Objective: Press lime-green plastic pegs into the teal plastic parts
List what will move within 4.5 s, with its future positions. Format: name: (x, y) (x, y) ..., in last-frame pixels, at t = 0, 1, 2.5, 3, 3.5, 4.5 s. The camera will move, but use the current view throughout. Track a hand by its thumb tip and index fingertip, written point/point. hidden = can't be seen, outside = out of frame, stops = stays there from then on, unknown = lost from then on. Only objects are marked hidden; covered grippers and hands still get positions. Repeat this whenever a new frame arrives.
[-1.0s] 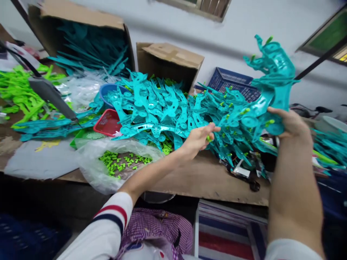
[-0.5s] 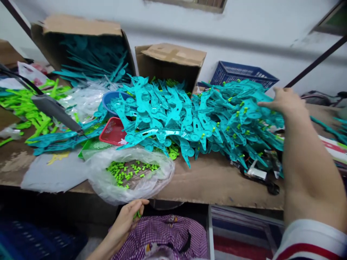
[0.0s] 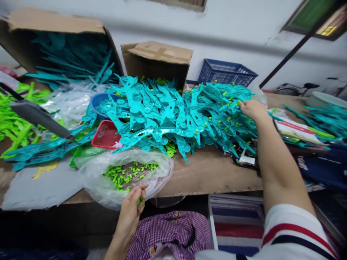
handful of lime-green pegs: (140, 200) (166, 195) hidden hidden hidden hidden
small white object: hidden hidden (259, 110) (250, 112) (255, 103) (256, 105)
left hand: (143, 187)/(147, 188) (171, 186)/(174, 180) unknown
right hand: (239, 103)/(241, 107) (211, 167)/(207, 158) (265, 108)/(263, 110) (247, 111)/(254, 112) (252, 108)/(253, 103) (256, 107)/(257, 104)

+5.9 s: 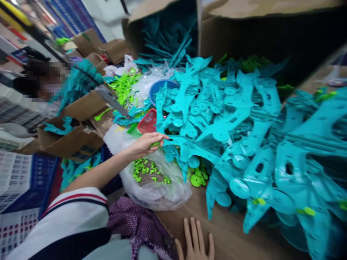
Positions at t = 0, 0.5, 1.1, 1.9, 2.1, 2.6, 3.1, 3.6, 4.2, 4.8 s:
teal plastic part: hidden hidden (174, 101) (166, 99) (166, 94) (121, 114) outside outside outside outside
teal plastic part: hidden hidden hidden (170, 94) (169, 89) (126, 104) (205, 257) outside (217, 257) (235, 249)
handful of lime-green pegs: (155, 144) hidden hidden hidden hidden (129, 210) (127, 219) (126, 231) (143, 224) (159, 218)
left hand: (165, 138)/(169, 140) (125, 183)/(138, 180) (104, 188)/(113, 189) (118, 190)/(127, 192) (119, 192)/(129, 194) (131, 205)/(139, 204) (127, 218)/(135, 217) (129, 231)/(136, 229) (155, 219)/(163, 213) (161, 223)/(169, 218)
right hand: (181, 236)/(187, 220) (163, 229)/(173, 208) (173, 123)/(190, 113) (177, 110)/(181, 112) (179, 107)/(183, 110) (130, 176)/(138, 167) outside/(166, 250) outside outside/(197, 243) (217, 239)/(212, 214)

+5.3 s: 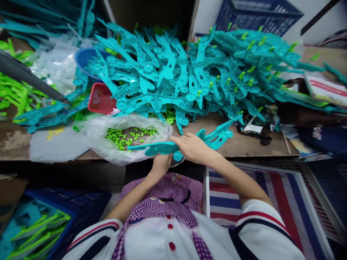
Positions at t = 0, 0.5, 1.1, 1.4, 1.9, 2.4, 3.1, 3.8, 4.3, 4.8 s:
teal plastic part: (209, 142) (218, 140) (206, 139) (200, 137) (200, 137) (198, 136) (203, 135) stops
teal plastic part: (187, 145) (214, 133) (204, 135) (201, 132) stops
handful of lime-green pegs: hidden hidden hidden (150, 149) (142, 151) (145, 144) hidden hidden hidden hidden
left hand: (171, 154)/(173, 150) (168, 149)/(169, 141) (163, 141)/(164, 134) (150, 143)/(153, 140) (141, 144)/(147, 139) (155, 140)/(156, 138) (177, 139)/(175, 138) (177, 140)/(176, 139) (176, 140)/(175, 139) (173, 140)/(172, 135)
right hand: (180, 142)/(170, 136) (203, 140)/(192, 135) (201, 140)/(191, 136) (166, 148)/(163, 142) (141, 155)/(140, 155) (182, 135)/(182, 134) (181, 139)/(182, 138) (177, 139)/(183, 143) (177, 140)/(180, 142) (179, 133)/(178, 135)

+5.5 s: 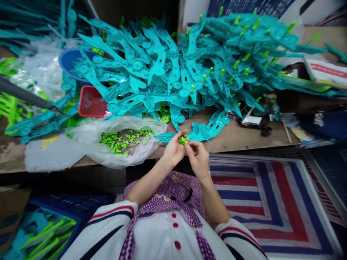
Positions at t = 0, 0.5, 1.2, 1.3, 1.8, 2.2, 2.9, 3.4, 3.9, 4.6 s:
teal plastic part: (200, 132) (200, 134) (200, 141) (200, 140) (200, 140) (200, 140) (200, 141) (199, 141) (202, 141) (199, 144)
teal plastic part: (198, 129) (199, 129) (200, 136) (199, 135) (199, 136) (199, 136) (199, 137) (198, 136) (201, 136) (197, 135)
handful of lime-green pegs: (183, 140) hidden hidden hidden hidden hidden hidden hidden (202, 137) hidden
left hand: (182, 132)/(188, 131) (201, 141)/(197, 135) (197, 146)/(196, 145) (197, 146)/(195, 145) (196, 145)/(195, 146) (197, 144)/(195, 146) (196, 145)/(195, 145) (197, 145)/(195, 147) (207, 129)/(205, 120) (218, 142)/(211, 137)
right hand: (187, 146)/(186, 144) (236, 128)/(236, 130) (231, 127)/(226, 126) (230, 126)/(225, 125) (229, 124)/(223, 123) (232, 124)/(229, 122) (228, 126)/(223, 124) (227, 126)/(222, 124) (206, 137)/(204, 131) (248, 126)/(251, 126)

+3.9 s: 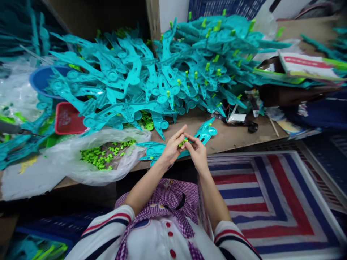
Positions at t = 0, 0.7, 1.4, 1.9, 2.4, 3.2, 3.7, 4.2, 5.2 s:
teal plastic part: (183, 148) (185, 150) (186, 149) (185, 149) (185, 151) (186, 151) (184, 153) (181, 156) (181, 156)
teal plastic part: (182, 143) (182, 140) (183, 139) (182, 139) (183, 140) (182, 140) (179, 143) (174, 148) (176, 142)
handful of lime-green pegs: (183, 144) hidden hidden hidden hidden hidden hidden (168, 149) hidden
left hand: (185, 136)/(185, 125) (202, 146)/(197, 141) (199, 149)/(197, 141) (196, 151)/(195, 141) stops
right hand: (186, 144)/(185, 137) (227, 129)/(231, 128) (221, 117)/(224, 120) (211, 119)/(214, 125) (206, 120)/(210, 125) (205, 119)/(209, 125) unknown

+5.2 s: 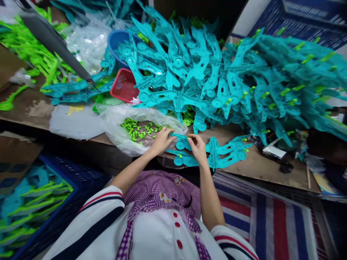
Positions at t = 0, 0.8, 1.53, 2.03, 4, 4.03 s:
teal plastic part: (213, 161) (213, 161) (216, 160) (211, 154) (289, 17) (288, 28)
teal plastic part: (213, 146) (212, 144) (213, 143) (215, 147) (291, 9) (290, 18)
left hand: (175, 136)/(175, 130) (175, 135)/(174, 134) (175, 135)/(174, 134) (177, 140)/(176, 136) (154, 136)/(155, 129) (154, 136)/(156, 130)
right hand: (189, 137)/(188, 135) (184, 139)/(180, 139) (195, 163)/(195, 148) (204, 153)/(197, 140) (247, 34)/(256, 16) (247, 34)/(256, 16)

